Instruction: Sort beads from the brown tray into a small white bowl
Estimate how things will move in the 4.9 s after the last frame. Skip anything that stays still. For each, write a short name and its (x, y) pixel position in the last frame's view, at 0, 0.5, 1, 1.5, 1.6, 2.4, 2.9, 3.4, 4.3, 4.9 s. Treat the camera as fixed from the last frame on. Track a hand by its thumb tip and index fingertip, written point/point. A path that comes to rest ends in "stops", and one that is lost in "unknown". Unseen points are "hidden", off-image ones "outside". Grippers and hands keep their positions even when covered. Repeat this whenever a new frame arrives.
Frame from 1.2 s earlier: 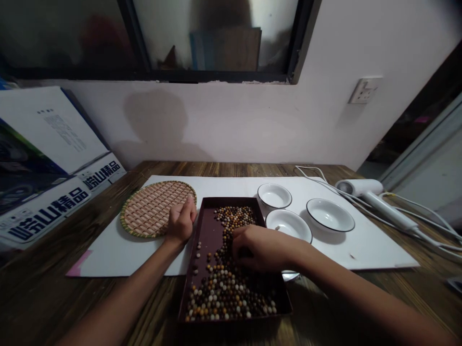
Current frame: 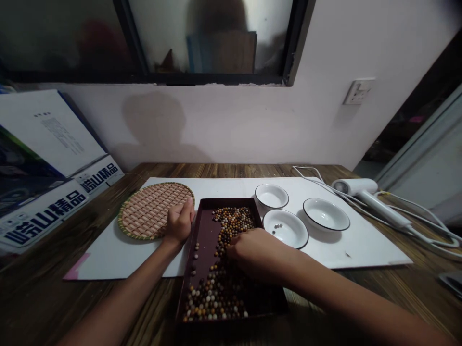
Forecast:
right hand: (244, 258)/(241, 261) (275, 229)/(275, 235) (245, 262)/(239, 264) (268, 232)/(263, 239) (283, 223)/(275, 226) (288, 217)/(276, 216) (258, 301)/(217, 264) (254, 282)/(234, 291) (287, 221)/(273, 223) (285, 224)/(272, 223)

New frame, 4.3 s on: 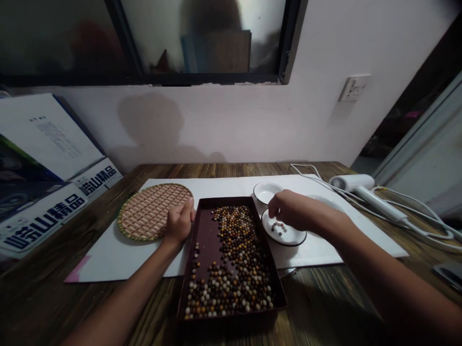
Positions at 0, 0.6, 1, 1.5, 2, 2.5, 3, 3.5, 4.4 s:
right hand: (285, 218)/(272, 220) (283, 221)/(270, 220) (250, 279)/(224, 266) (247, 292)/(229, 300) (278, 226)/(272, 234) (286, 220)/(273, 221) (281, 222)/(267, 216) (255, 293)/(218, 256) (249, 286)/(231, 298)

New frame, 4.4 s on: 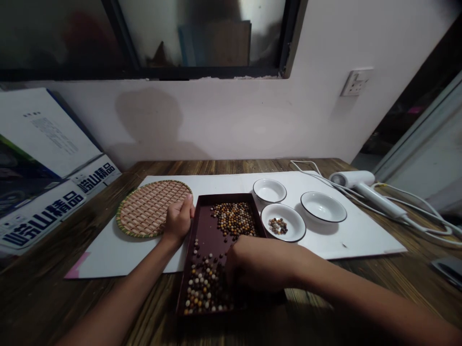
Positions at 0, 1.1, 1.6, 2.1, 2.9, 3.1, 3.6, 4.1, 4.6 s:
right hand: (248, 281)/(230, 293) (265, 213)/(266, 218) (246, 292)/(218, 259) (254, 288)/(231, 294) (279, 215)/(270, 218) (281, 214)/(272, 217) (278, 212)/(272, 212) (255, 275)/(230, 257) (256, 292)/(238, 291)

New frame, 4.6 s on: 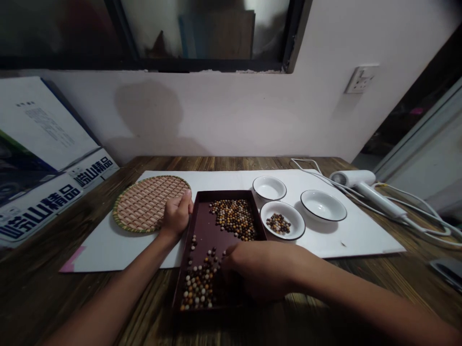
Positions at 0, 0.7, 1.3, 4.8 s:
right hand: (254, 289)/(236, 288) (273, 224)/(272, 232) (278, 217)/(270, 221) unknown

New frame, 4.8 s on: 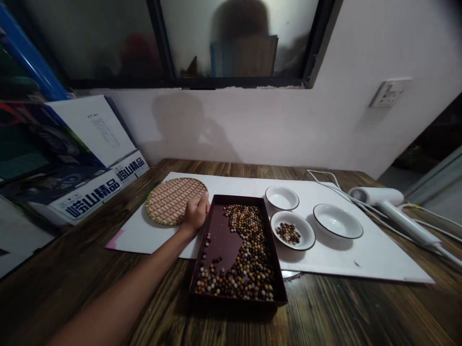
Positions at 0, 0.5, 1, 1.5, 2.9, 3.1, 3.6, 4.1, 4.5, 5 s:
small white enamel bowl: (292, 231) (292, 231) (292, 231) (292, 230) (242, 229) (253, 218) (295, 234) stops
bunch of brown and cream beads: (289, 234) (289, 234) (289, 234) (289, 234) (245, 241) hidden hidden hidden hidden hidden

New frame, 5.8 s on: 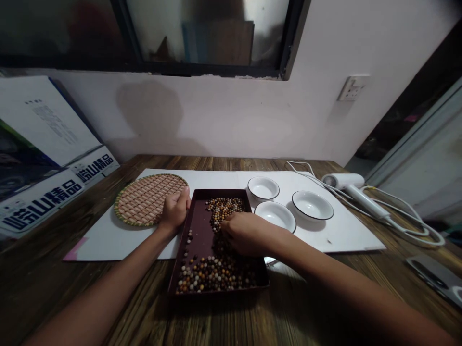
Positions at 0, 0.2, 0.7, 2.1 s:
right hand: (232, 236)/(231, 237) (228, 237)/(229, 239) (277, 204)/(274, 206) (278, 204)/(271, 205)

